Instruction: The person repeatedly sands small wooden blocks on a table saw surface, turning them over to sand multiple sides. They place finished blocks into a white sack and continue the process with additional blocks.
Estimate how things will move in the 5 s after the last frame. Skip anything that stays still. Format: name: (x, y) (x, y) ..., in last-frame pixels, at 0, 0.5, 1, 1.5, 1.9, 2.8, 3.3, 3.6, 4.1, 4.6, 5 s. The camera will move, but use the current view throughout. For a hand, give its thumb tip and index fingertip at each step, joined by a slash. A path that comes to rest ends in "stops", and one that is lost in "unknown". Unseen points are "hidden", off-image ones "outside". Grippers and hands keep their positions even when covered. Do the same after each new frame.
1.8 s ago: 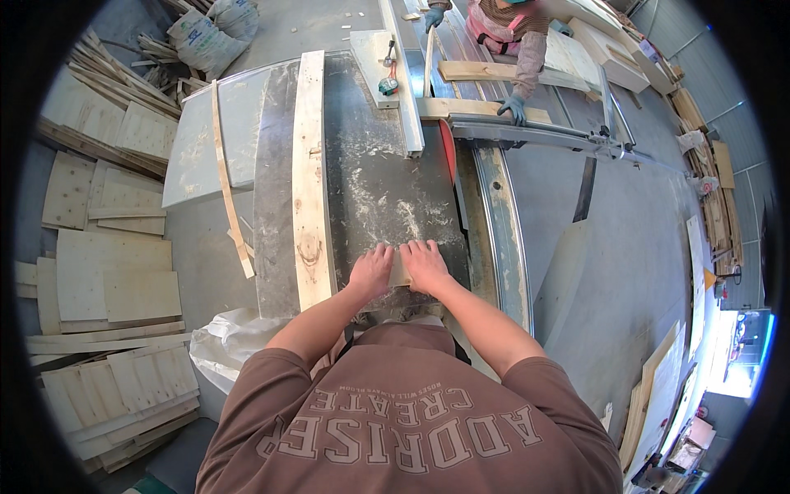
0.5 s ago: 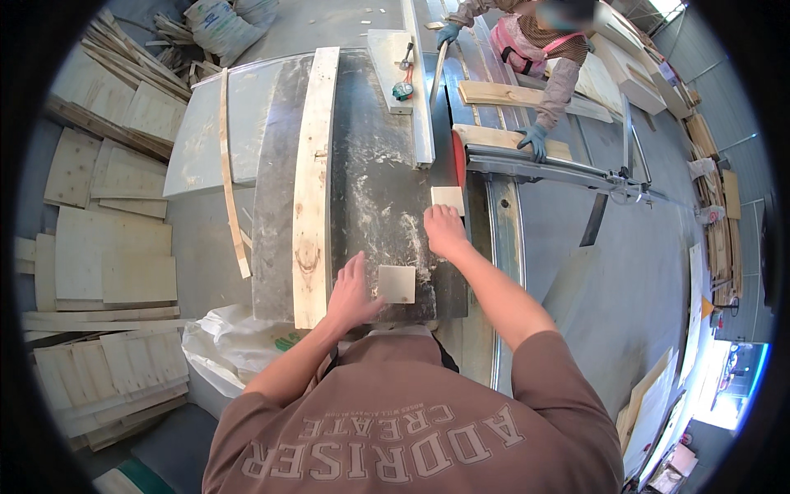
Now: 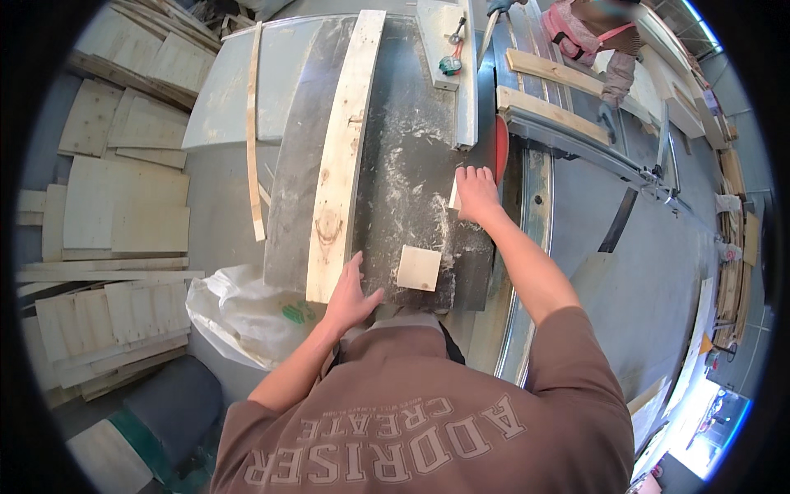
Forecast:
square wooden block: (463, 194) (414, 265) (422, 268) (419, 264) (419, 263) (418, 264) (419, 270) (419, 270) (419, 270) hidden hidden
square wooden block: hidden hidden hidden hidden hidden hidden (484, 174) (486, 173) (462, 188) (410, 270) (426, 270)
left hand: (381, 291)/(358, 253) (397, 274)/(400, 264) (413, 282)/(412, 256) (408, 274)/(410, 258) (409, 274)/(411, 258) (409, 276)/(409, 257) (400, 271)/(390, 250) (383, 278)/(367, 259) (379, 275)/(366, 259) (397, 261)/(401, 252) (411, 279)/(403, 250)
right hand: (466, 212)/(463, 176) (415, 280)/(418, 239) (427, 265)/(428, 259) (420, 269)/(432, 255) (420, 269)/(433, 254) (421, 270)/(434, 256) (453, 243)/(459, 235) (471, 190)/(471, 174) (465, 204)/(465, 176) (412, 280)/(411, 248) (437, 258)/(441, 250)

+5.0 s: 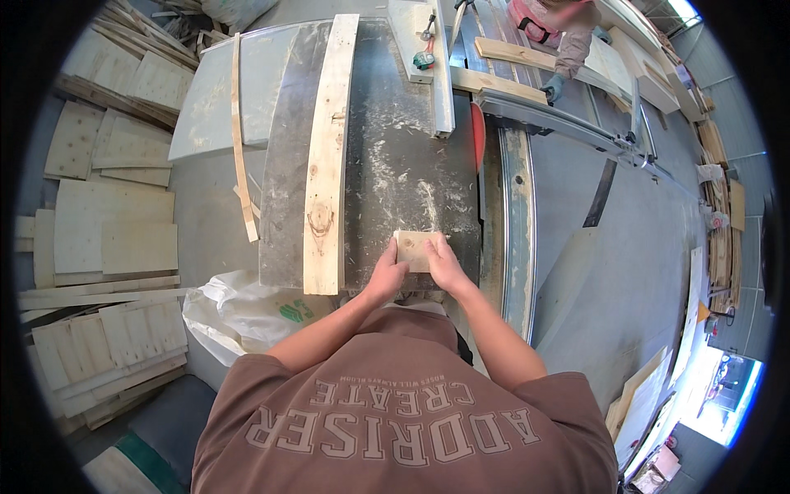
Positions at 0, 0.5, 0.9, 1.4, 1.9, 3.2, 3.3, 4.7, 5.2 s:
left hand: (404, 264)/(392, 238) (398, 270)/(404, 227) (395, 266)/(405, 232) (395, 269)/(404, 230) (395, 270)/(403, 232) (395, 270)/(403, 232) (395, 270)/(403, 232) (402, 273)/(390, 219) (377, 282)/(346, 243)
right hand: (426, 240)/(429, 233) (422, 274)/(425, 226) (423, 269)/(423, 231) (423, 270)/(421, 230) (421, 272)/(421, 230) (421, 272)/(420, 231) (421, 272)/(420, 231) (436, 216)/(444, 200) (450, 174)/(450, 148)

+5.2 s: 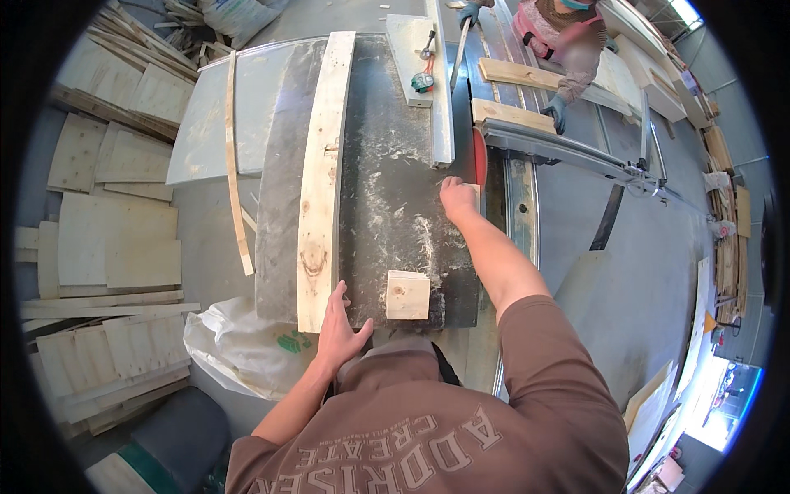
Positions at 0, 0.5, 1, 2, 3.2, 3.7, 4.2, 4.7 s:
square wooden block: (467, 198) (407, 291) (411, 294) (388, 309) hidden hidden hidden hidden
white woven sack: (244, 347) (244, 347) (244, 347) (244, 347) (232, 360) (237, 352) stops
left hand: (371, 323)/(340, 283) (382, 285)/(375, 268) (396, 291)/(390, 281) (359, 304)/(361, 283) (224, 414)/(234, 417) (215, 379)/(199, 386) (378, 301)/(364, 285) (403, 291)/(388, 283)
right hand: (453, 205)/(453, 177) (415, 300)/(410, 265) (425, 276)/(459, 260) (407, 304)/(392, 278) (254, 386)/(245, 364) (293, 348)/(307, 337) (410, 306)/(418, 268) (406, 307)/(406, 272)

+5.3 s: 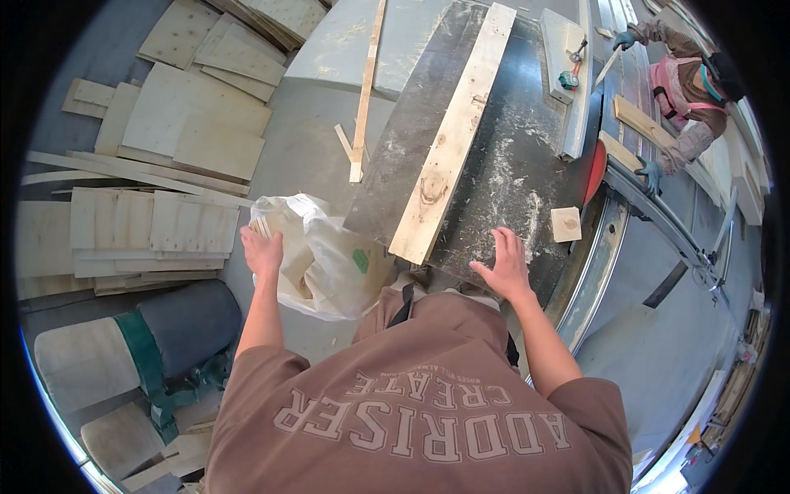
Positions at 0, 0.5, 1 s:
square wooden block: (565, 224) (568, 223) (546, 227)
left hand: (278, 232)/(253, 228) (321, 217)/(314, 208) (482, 248)/(483, 239)
right hand: (475, 264)/(496, 231) (539, 237)/(542, 217) (542, 235)/(547, 208)

